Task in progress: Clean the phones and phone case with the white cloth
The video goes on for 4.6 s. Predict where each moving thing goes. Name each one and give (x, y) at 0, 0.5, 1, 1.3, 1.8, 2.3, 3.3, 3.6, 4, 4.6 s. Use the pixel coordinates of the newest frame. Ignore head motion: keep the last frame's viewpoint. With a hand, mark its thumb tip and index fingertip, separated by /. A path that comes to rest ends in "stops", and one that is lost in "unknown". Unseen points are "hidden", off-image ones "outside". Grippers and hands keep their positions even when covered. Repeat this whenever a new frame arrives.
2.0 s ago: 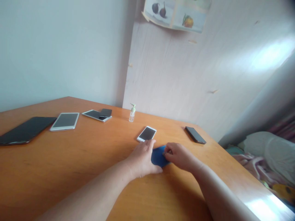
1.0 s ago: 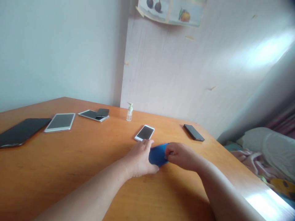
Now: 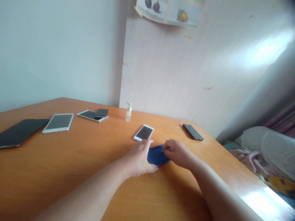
blue phone case: (158, 156) (151, 157) (161, 155) (162, 154) (162, 154) (161, 156) (157, 157) (156, 157) (160, 155) (157, 156)
small white cloth: hidden hidden hidden (168, 145) (172, 152) (166, 150) hidden hidden (166, 145) (162, 151)
right hand: (167, 152)/(164, 153) (155, 153)/(152, 152) (170, 145)/(170, 146) (171, 147)/(171, 148) (174, 154)/(175, 154) (170, 148)/(171, 150) (162, 149)/(161, 150) (162, 149)/(161, 150) (169, 146)/(167, 148) (167, 153)/(164, 154)

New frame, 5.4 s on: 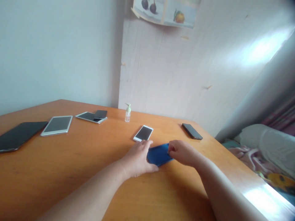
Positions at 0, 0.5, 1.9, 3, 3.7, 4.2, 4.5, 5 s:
small white cloth: (169, 152) (171, 153) (159, 149) (155, 142) (153, 143) (150, 140) stops
left hand: (158, 170)/(154, 143) (157, 170)/(155, 144) (156, 168)/(155, 146) (157, 145)/(155, 142) (153, 140)/(151, 139) (149, 135)/(150, 140) (149, 141)/(147, 137) (153, 147)/(150, 136)
right hand: (172, 154)/(170, 155) (174, 155)/(172, 157) (162, 149)/(163, 150) (159, 146)/(157, 145) (158, 145)/(158, 145) (158, 147)/(153, 148) (156, 148)/(156, 149) (155, 147)/(155, 139)

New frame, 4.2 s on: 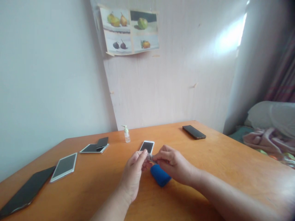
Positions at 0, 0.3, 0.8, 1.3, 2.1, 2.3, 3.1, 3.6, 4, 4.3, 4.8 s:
small white cloth: (149, 158) (150, 160) (151, 159) (156, 159) (151, 156) (153, 158) (156, 160) stops
left hand: (147, 153)/(150, 157) (149, 159)/(147, 155) (154, 164)/(150, 153) (156, 161)/(156, 157) (150, 157)/(149, 155) (152, 158)/(152, 157) (156, 162)/(158, 154) (153, 158)/(155, 157) (153, 159)/(153, 157) (154, 161)/(153, 160) (152, 159)/(154, 160)
right hand: (159, 163)/(154, 164) (159, 163)/(158, 164) (156, 163)/(155, 154) (159, 156)/(161, 160) (160, 153)/(162, 154) (155, 157)/(157, 162) (159, 160)/(158, 162) (156, 157)/(158, 159) (157, 159)/(158, 159) (155, 161)/(157, 161) (154, 166)/(155, 159)

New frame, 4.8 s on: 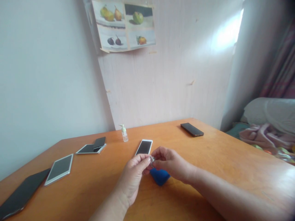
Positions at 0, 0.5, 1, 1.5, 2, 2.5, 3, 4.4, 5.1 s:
blue phone case: (160, 176) (160, 176) (160, 176) (160, 176) (160, 176) (164, 168) (160, 172) (157, 174) (155, 171)
small white cloth: (152, 160) (150, 161) (154, 159) (153, 161) (152, 159) (167, 146) hidden hidden hidden
left hand: (150, 158)/(153, 159) (154, 162)/(151, 161) (156, 163)/(154, 160) (154, 160)/(151, 158) (154, 159)/(151, 158) (165, 185)/(156, 165) (163, 183)/(157, 164) (164, 184)/(151, 155) (163, 185)/(155, 159)
right hand: (152, 165)/(153, 158) (152, 166)/(152, 163) (154, 157)/(156, 158) (156, 158)/(154, 161) (156, 160)/(150, 160) (168, 146)/(169, 149) (167, 159)/(168, 162) (163, 164)/(162, 166) (166, 172)/(165, 175)

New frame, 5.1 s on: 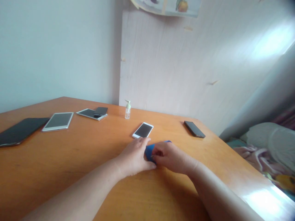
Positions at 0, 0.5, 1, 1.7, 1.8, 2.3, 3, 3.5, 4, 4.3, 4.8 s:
blue phone case: (151, 152) (153, 152) (157, 142) (158, 142) (159, 149) (161, 167) (161, 158) (160, 155) (160, 154) (159, 151) (134, 135)
small white cloth: hidden (158, 158) (174, 133) (170, 133) (169, 133) (164, 134) (169, 132) stops
left hand: (154, 166)/(152, 142) (154, 166)/(152, 142) (148, 153)/(150, 134) (152, 146)/(149, 135) (154, 145)/(151, 139) (154, 147)/(152, 139) (153, 140)/(150, 130) (152, 140)/(149, 128) (151, 139)/(149, 127) (151, 139)/(148, 126) (129, 119)/(125, 113)
right hand: (160, 156)/(158, 158) (165, 159)/(161, 161) (175, 133)/(175, 134) (170, 133)/(170, 133) (170, 133)/(170, 133) (165, 133)/(167, 134) (170, 131)/(174, 133) stops

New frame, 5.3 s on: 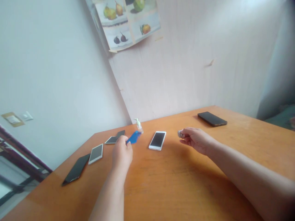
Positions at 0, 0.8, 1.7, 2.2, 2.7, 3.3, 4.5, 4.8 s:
blue phone case: (134, 138) (136, 138) (187, 160) (190, 165) (182, 164) (182, 165) (172, 165) (178, 166)
small white cloth: (181, 134) (181, 134) (184, 128) (179, 134) hidden hidden (178, 168) (182, 165)
left hand: (128, 142)/(129, 140) (129, 142)/(128, 142) (173, 161)/(168, 161) (179, 177)/(170, 151) (180, 176)/(172, 150) (180, 178)/(170, 149) (177, 177)/(172, 151) (177, 178)/(171, 152)
right hand: (182, 133)/(183, 133) (182, 133)/(183, 133) (185, 127)/(186, 129) (180, 134)/(181, 136) (176, 160)/(175, 161) (182, 156)/(182, 157) (185, 167)/(181, 170) (190, 166)/(185, 170)

